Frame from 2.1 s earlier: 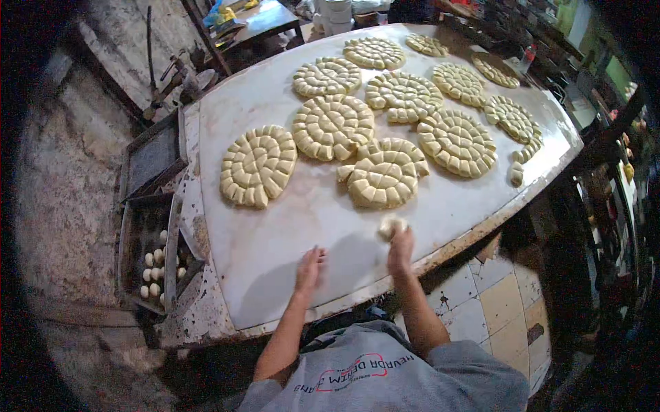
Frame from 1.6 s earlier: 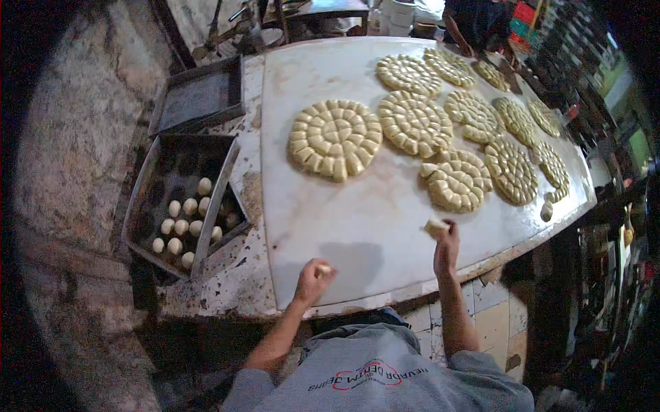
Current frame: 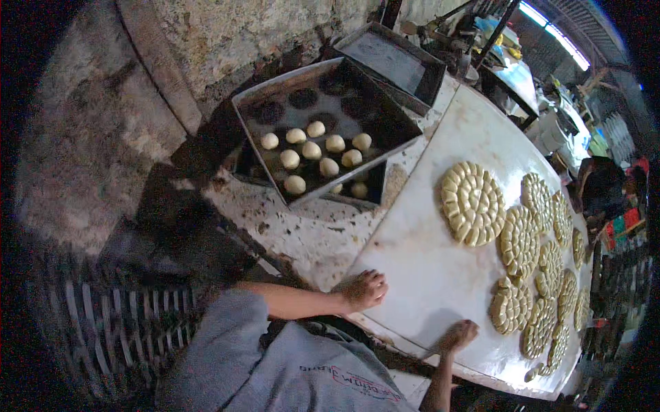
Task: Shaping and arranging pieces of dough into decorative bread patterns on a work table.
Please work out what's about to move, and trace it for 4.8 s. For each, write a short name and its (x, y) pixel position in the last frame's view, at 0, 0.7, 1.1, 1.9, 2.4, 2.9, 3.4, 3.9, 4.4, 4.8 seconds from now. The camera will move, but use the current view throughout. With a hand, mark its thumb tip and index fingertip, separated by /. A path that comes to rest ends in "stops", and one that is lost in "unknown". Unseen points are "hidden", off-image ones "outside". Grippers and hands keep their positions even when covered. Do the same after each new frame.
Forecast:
small dough ball: hidden (421, 144) (384, 142) stops
small dough ball: hidden hidden hidden hidden (499, 270) (497, 286) (449, 283) (430, 287) (384, 273) hidden
small dough ball: hidden hidden hidden hidden hidden hidden hidden hidden (523, 322) (499, 314)
small dough piece: hidden hidden hidden hidden hidden hidden hidden hidden (386, 253) (485, 260)
left hand: (383, 296)/(384, 290) (362, 133)/(360, 121) (356, 241)/(359, 241) (506, 270)/(493, 263) (511, 256)/(499, 256) (505, 272)/(497, 271) (451, 275)/(449, 275) (434, 286)/(432, 284) (389, 255)/(388, 253) (422, 313)/(427, 303)
right hand: (463, 319)/(463, 320) (433, 158)/(442, 150) (409, 215)/(423, 211) (469, 355)/(476, 353) (470, 349)/(473, 347) (469, 354)/(471, 353) (463, 355)/(463, 355) (440, 294)/(447, 285) (514, 331)/(523, 328) (431, 305)/(440, 294)

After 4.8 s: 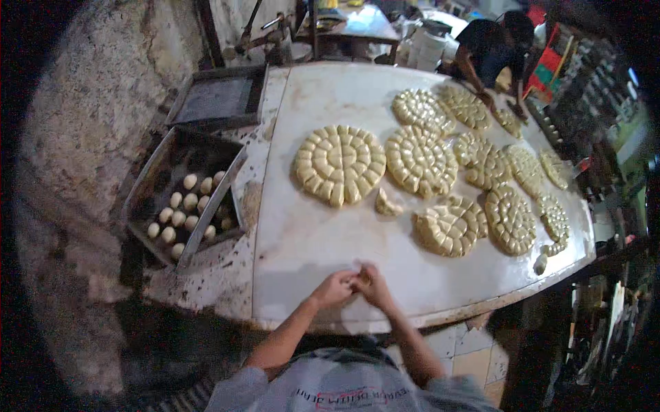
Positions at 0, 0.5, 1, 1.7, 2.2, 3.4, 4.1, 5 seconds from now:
small dough ball: (441, 240) (398, 251) hidden hidden (311, 270) hidden (220, 161) (220, 161)
small dough piece: (387, 204) (387, 204) (387, 204) (387, 204) (387, 204) (389, 206) (337, 274) (337, 281)
small dough piece: hidden hidden hidden hidden hidden (484, 234) (485, 248) hidden
left hand: (354, 290)/(356, 277) (332, 244)/(327, 243) (320, 240)/(318, 242) (343, 281)/(336, 268) (203, 160)/(201, 160) (397, 214)/(382, 194) (339, 268)/(339, 271) (337, 296)/(333, 289)
right hand: (355, 279)/(357, 263) (395, 254)/(402, 246) (409, 248)/(412, 241) (403, 253)/(409, 248) (326, 266)/(326, 254) (433, 286)/(437, 282) (480, 245)/(487, 245) (375, 283)/(379, 276)

